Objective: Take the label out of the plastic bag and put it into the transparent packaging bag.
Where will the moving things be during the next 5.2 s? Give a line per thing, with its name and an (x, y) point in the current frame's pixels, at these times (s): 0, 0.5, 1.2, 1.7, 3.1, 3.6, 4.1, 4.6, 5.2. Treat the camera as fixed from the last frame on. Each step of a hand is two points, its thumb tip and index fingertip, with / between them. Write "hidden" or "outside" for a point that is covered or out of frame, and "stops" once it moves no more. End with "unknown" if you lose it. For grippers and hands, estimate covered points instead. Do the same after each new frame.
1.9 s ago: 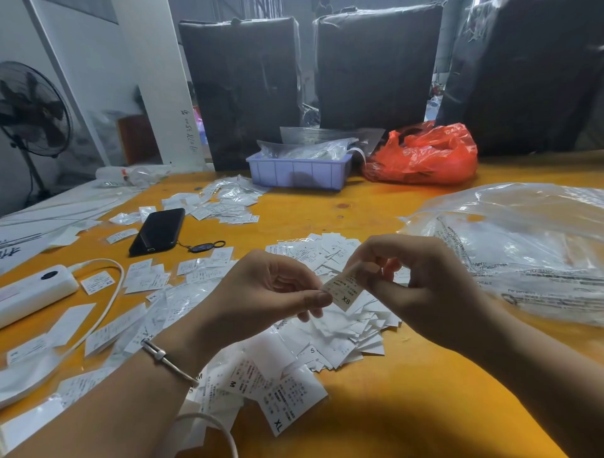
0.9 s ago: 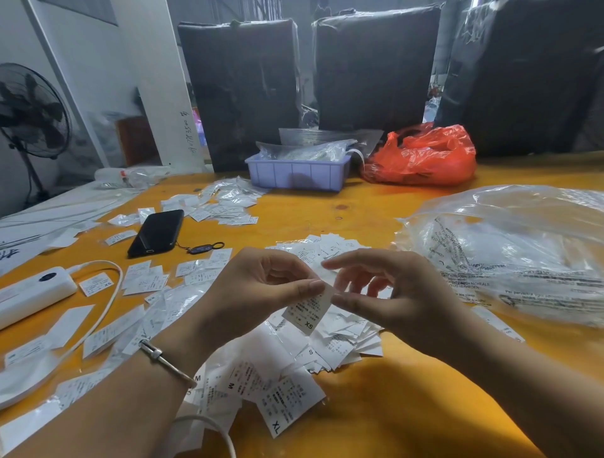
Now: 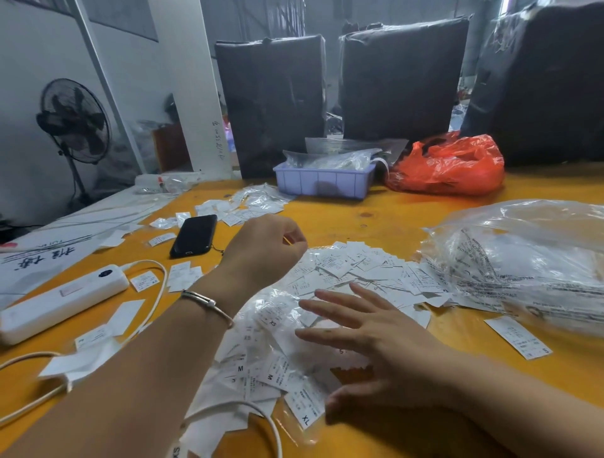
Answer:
white printed label: hidden hidden hidden hidden hidden hidden hidden (378, 273) (384, 261)
small transparent packaging bag: hidden hidden hidden hidden hidden (354, 292) (338, 278) (342, 282) (342, 281)
left hand: (305, 237)/(306, 240) (287, 227)/(291, 238) (269, 308)/(280, 289) (304, 273)/(316, 274) (309, 280)/(319, 283) (350, 300)/(352, 287) (337, 285)/(334, 289) (337, 285)/(332, 288) (339, 290)/(332, 289)
right hand: (322, 409)/(286, 325) (241, 352)/(236, 298) (302, 317)/(295, 282) (375, 274)/(369, 261) (452, 239)/(456, 239) (366, 298)/(369, 273) (373, 316)/(370, 311) (394, 265)/(386, 274) (395, 280)/(394, 266)

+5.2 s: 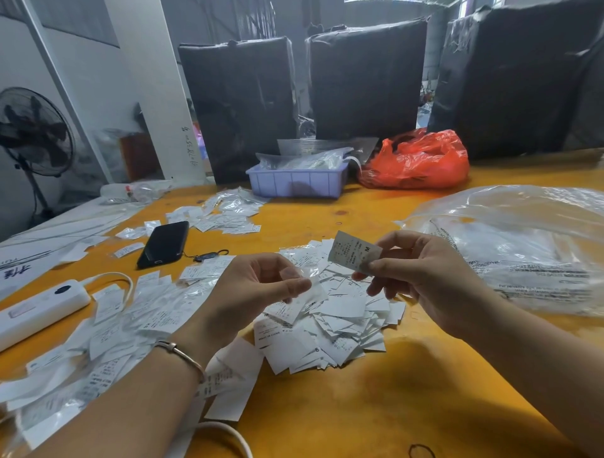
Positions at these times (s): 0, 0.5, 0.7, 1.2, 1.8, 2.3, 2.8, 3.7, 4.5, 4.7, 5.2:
white printed label: (354, 253) (366, 249) (372, 260) (349, 263) (353, 261) (347, 266) (357, 249) (382, 234) (367, 258) (362, 270) (355, 298)
small transparent packaging bag: (314, 277) (312, 271) (318, 280) (330, 293) (329, 290) (336, 303) (335, 295) (337, 299) (340, 303) (342, 305) (342, 312)
left hand: (311, 286)/(304, 286) (306, 275)/(313, 278) (309, 287)/(309, 280) (326, 300)/(324, 300) (322, 282)/(322, 287) (341, 307)/(338, 294) (327, 288)/(322, 282) (331, 302)/(327, 293) (335, 307)/(327, 297) (337, 310)/(332, 300) (340, 315)/(336, 306)
right hand: (366, 271)/(365, 258) (366, 271)/(367, 269) (362, 276)/(356, 216) (334, 287)/(339, 299) (337, 283)/(340, 296) (329, 306)/(341, 311) (342, 276)/(342, 286) (381, 238)/(394, 186) (352, 265)/(352, 269) (344, 274)/(354, 285) (363, 284)/(362, 298)

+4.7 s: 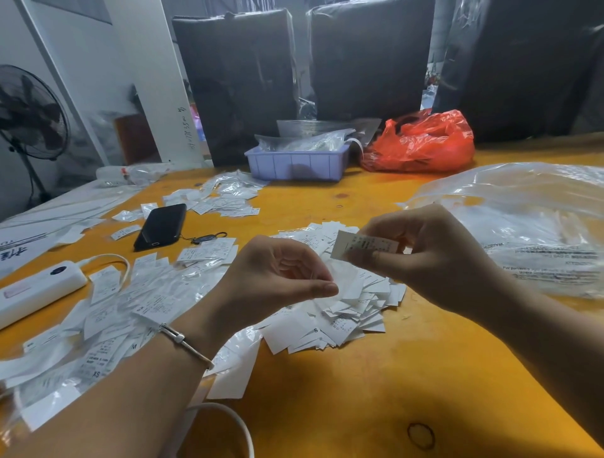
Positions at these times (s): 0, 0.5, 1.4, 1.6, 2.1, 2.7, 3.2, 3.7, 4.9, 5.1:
white printed label: (363, 248) (355, 278) (335, 260) (326, 272) (315, 284) hidden hidden hidden hidden hidden
small transparent packaging bag: (342, 285) (341, 292) (331, 280) (324, 279) (316, 283) (220, 284) hidden hidden hidden hidden
small transparent packaging bag: hidden hidden hidden hidden hidden hidden hidden hidden (324, 272) (310, 256)
left hand: (337, 290)/(331, 281) (339, 295)/(335, 287) (330, 274)/(333, 267) (330, 271)/(331, 267) (326, 258)/(331, 252) (200, 256)/(219, 260) (231, 253)/(243, 240) (287, 266)/(295, 260) (325, 281)/(322, 275) (305, 264)/(304, 264)
right hand: (344, 253)/(354, 264) (364, 263)/(363, 278) (354, 247)/(346, 239) (348, 255)/(337, 251) (341, 273)/(336, 244) (477, 231)/(464, 224) (495, 236)/(485, 236) (485, 240)/(494, 225) (332, 271)/(339, 252) (348, 282)/(334, 258)

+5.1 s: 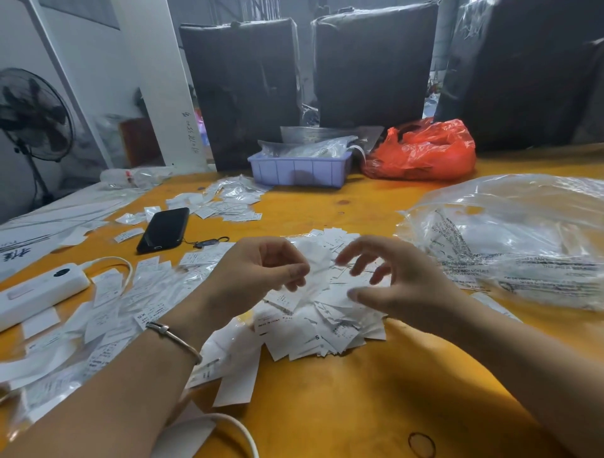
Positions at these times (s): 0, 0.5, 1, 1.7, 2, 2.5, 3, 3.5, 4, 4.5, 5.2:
white printed label: hidden (352, 263) (360, 247) (339, 270) (341, 266) (360, 239) (357, 242) (356, 250) (354, 264) (337, 268) (318, 284)
small transparent packaging bag: (312, 263) (313, 264) (309, 264) (325, 283) (331, 283) (325, 287) (323, 284) (324, 284) (327, 289) (321, 287) (315, 290)
left hand: (308, 271)/(306, 271) (308, 277)/(308, 257) (308, 280)/(297, 262) (324, 300)/(328, 268) (329, 285)/(330, 288) (327, 280)/(330, 275) (322, 277)/(330, 273) (322, 274)/(328, 272) (329, 280)/(332, 281) (326, 280)/(334, 275) (330, 288)/(329, 253)
right hand: (350, 290)/(337, 265) (357, 255)/(356, 256) (365, 257)/(363, 213) (335, 269)/(339, 279) (342, 275)/(336, 275) (361, 246)/(362, 208) (357, 247)/(363, 213) (357, 255)/(355, 229) (353, 270)/(349, 251) (342, 271)/(342, 250) (338, 270)/(327, 256)

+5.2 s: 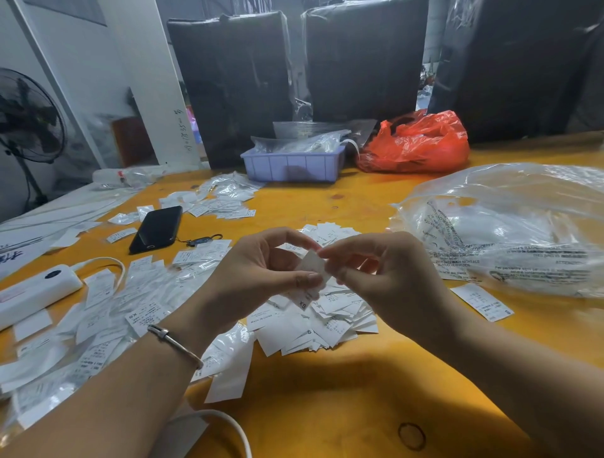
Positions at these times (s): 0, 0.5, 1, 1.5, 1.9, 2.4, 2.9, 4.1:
white printed label: (308, 279) (289, 279) hidden hidden hidden hidden hidden hidden
small transparent packaging bag: (305, 285) (289, 280) (216, 288) (218, 287) hidden hidden hidden hidden
white XL label: hidden hidden hidden hidden hidden hidden (403, 260) (354, 241)
small transparent packaging bag: hidden hidden hidden hidden hidden (324, 262) (302, 246) (301, 250)
left hand: (319, 282)/(318, 247) (298, 255)/(300, 254) (220, 272)/(223, 266) (221, 260)/(224, 246) (264, 257)/(266, 252) (320, 276)/(319, 243) (296, 256)/(289, 262) (297, 275)/(290, 256)
right hand: (328, 264)/(317, 251) (340, 260)/(332, 251) (452, 229)/(440, 229) (486, 237)/(478, 237) (459, 220)/(458, 226) (332, 285)/(332, 255) (405, 273)/(388, 258) (372, 261)/(359, 237)

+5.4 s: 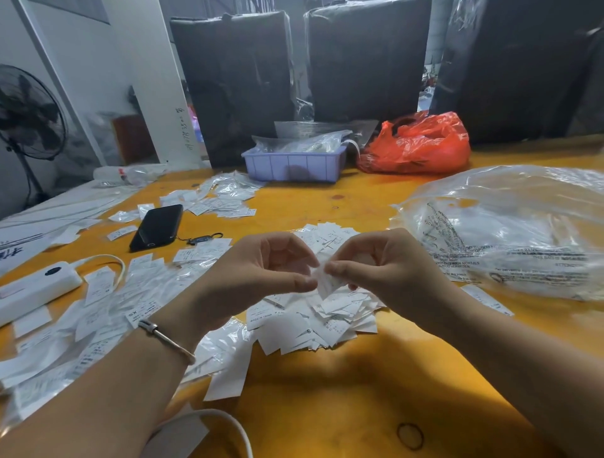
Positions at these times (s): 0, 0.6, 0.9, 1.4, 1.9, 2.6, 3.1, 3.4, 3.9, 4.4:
white XL label: (330, 278) (380, 208) (372, 216) (350, 270) (339, 261) (332, 278) (379, 208) (364, 226) (357, 241) (354, 260)
small transparent packaging bag: (319, 278) (316, 275) (310, 267) (316, 268) (314, 277) (324, 293) (319, 279) (318, 273) (319, 273) (322, 283)
left hand: (318, 289)/(317, 266) (313, 273)/(313, 269) (313, 273)/(307, 265) (313, 266)/(317, 255) (316, 299)/(317, 279) (331, 299)/(316, 297) (317, 281)/(312, 276) (318, 279)/(312, 270) (318, 278)/(312, 269) (323, 285)/(318, 280)
right hand: (324, 267)/(327, 272) (372, 216)/(377, 166) (363, 219)/(369, 163) (320, 292)/(318, 283) (334, 265)/(339, 270) (321, 286)/(329, 288) (373, 212)/(368, 173) (358, 226)/(366, 199) (355, 241)/(351, 224) (353, 261)/(352, 250)

